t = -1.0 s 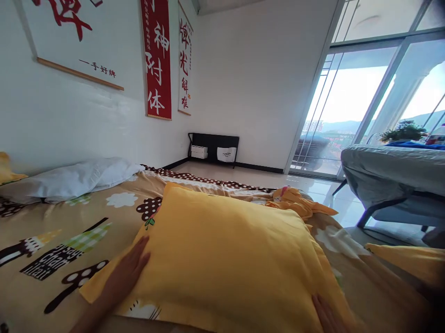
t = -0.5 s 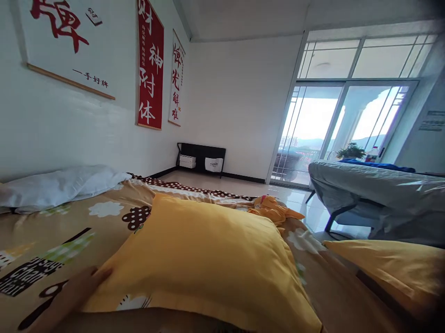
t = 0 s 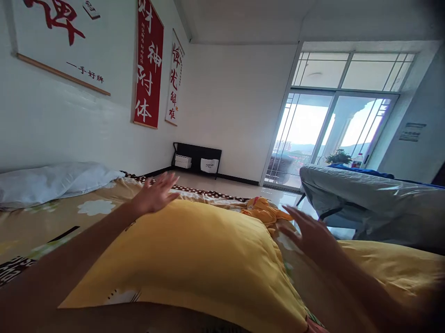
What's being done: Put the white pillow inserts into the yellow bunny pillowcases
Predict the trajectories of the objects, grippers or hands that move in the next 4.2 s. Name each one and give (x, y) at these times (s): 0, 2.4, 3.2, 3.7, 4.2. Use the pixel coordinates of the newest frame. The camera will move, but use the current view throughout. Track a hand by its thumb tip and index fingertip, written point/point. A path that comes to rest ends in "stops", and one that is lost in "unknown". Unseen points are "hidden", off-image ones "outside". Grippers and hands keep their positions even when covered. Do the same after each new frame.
stuffed yellow pillow: (195, 259) (196, 193) (190, 188) stops
yellow bunny pillowcase: (266, 212) (266, 212) (259, 213) (254, 202) (226, 214)
right hand: (276, 207)/(278, 191) (226, 202)/(230, 199) (259, 219)/(261, 221) (259, 167)/(260, 168) (253, 137)/(255, 140)

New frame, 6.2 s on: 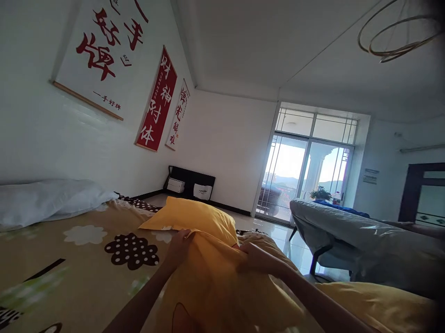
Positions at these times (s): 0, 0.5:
left hand: (195, 231)/(194, 241) (208, 230)/(204, 242)

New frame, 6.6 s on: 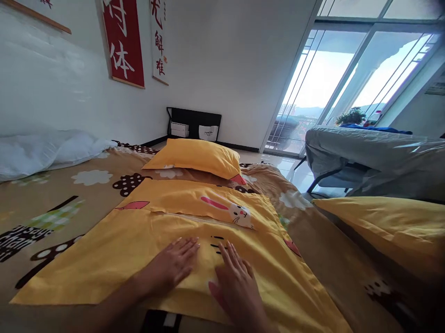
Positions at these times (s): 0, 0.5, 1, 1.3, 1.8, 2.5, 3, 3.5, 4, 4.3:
yellow bunny pillowcase: (195, 250) (194, 251) (191, 249) (191, 251) (195, 246) (195, 246) (195, 239) (198, 240) (194, 241) (192, 240)
left hand: (184, 266)/(195, 246) (163, 249)/(178, 231) (129, 236)/(139, 223) (186, 233)/(195, 222) (193, 267)/(201, 244) (186, 223)/(189, 213) (171, 188)/(168, 183) (198, 196)/(200, 191) (169, 192)/(169, 187) (189, 202)/(192, 196)
right hand: (223, 276)/(221, 252) (223, 248)/(224, 227) (268, 256)/(271, 245) (196, 242)/(200, 224) (179, 298)/(168, 285) (212, 215)/(210, 204) (251, 204)/(252, 199) (203, 199)/(201, 195) (244, 202)/(244, 197) (197, 211)/(197, 202)

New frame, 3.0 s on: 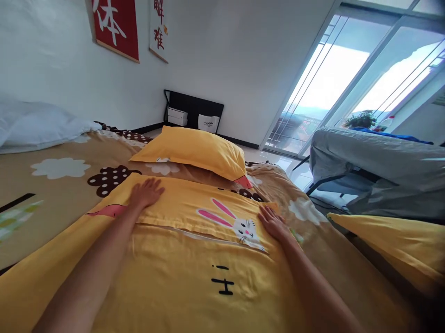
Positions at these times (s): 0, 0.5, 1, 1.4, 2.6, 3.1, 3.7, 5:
yellow bunny pillowcase: (191, 254) (194, 255) (191, 256) (190, 256) (192, 255) (194, 249) (184, 245) (187, 245)
left hand: (165, 188)/(162, 181) (197, 200)/(199, 192) (162, 192)/(162, 186) (186, 208)/(189, 199) (197, 236)/(203, 235) (199, 215)/(202, 216) (180, 241)/(188, 225) outside
right hand: (259, 213)/(260, 206) (203, 204)/(200, 198) (250, 209)/(250, 203) (195, 220)/(195, 208) (211, 266)/(202, 245) (205, 302)/(193, 286) (215, 251)/(210, 234) (219, 257)/(212, 241)

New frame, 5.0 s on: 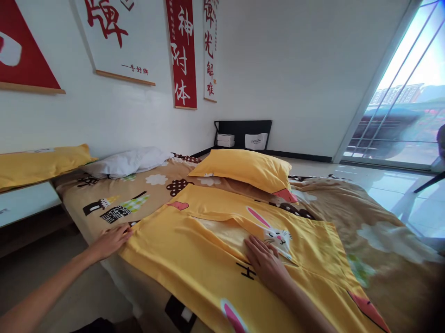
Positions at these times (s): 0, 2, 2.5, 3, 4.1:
yellow bunny pillowcase: (226, 250) (238, 243) stops
white pillow insert: (129, 162) (133, 160) (129, 168) (123, 182) (199, 176)
left hand: (129, 234)/(131, 230) (119, 161)/(120, 160) unknown

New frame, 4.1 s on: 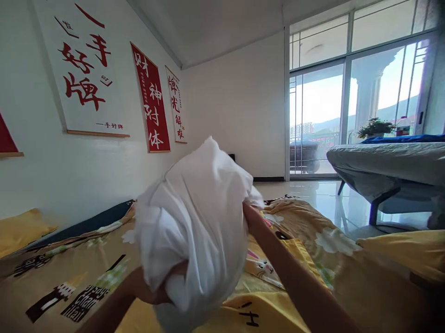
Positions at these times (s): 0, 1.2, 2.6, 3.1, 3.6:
white pillow insert: (198, 231) (271, 264) (289, 248) stops
left hand: (184, 307)/(196, 277) (223, 257)/(225, 243) (225, 254)/(229, 250) (206, 245)/(204, 243) (207, 244)/(209, 244)
right hand: (235, 200)/(231, 198) (264, 217)/(255, 218) (244, 197)/(236, 196) (229, 267)/(219, 239) (240, 261)/(229, 240)

